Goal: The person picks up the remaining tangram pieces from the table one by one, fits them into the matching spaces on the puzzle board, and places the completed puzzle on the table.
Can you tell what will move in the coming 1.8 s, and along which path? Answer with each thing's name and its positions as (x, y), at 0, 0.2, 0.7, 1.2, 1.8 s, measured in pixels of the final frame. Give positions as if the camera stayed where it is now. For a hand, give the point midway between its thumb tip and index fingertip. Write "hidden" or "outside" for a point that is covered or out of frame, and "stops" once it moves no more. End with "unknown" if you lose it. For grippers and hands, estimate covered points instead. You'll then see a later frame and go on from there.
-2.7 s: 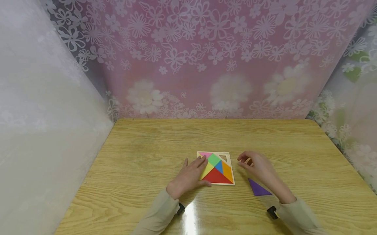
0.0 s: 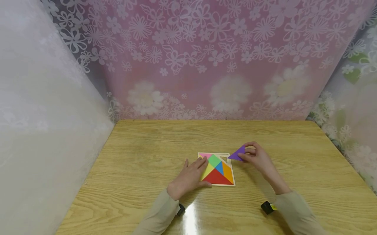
purple triangular tangram piece: (237, 155) (236, 152) (230, 151) (226, 156) (225, 159)
right hand: (244, 150) (241, 148) (234, 146) (227, 150) (225, 154)

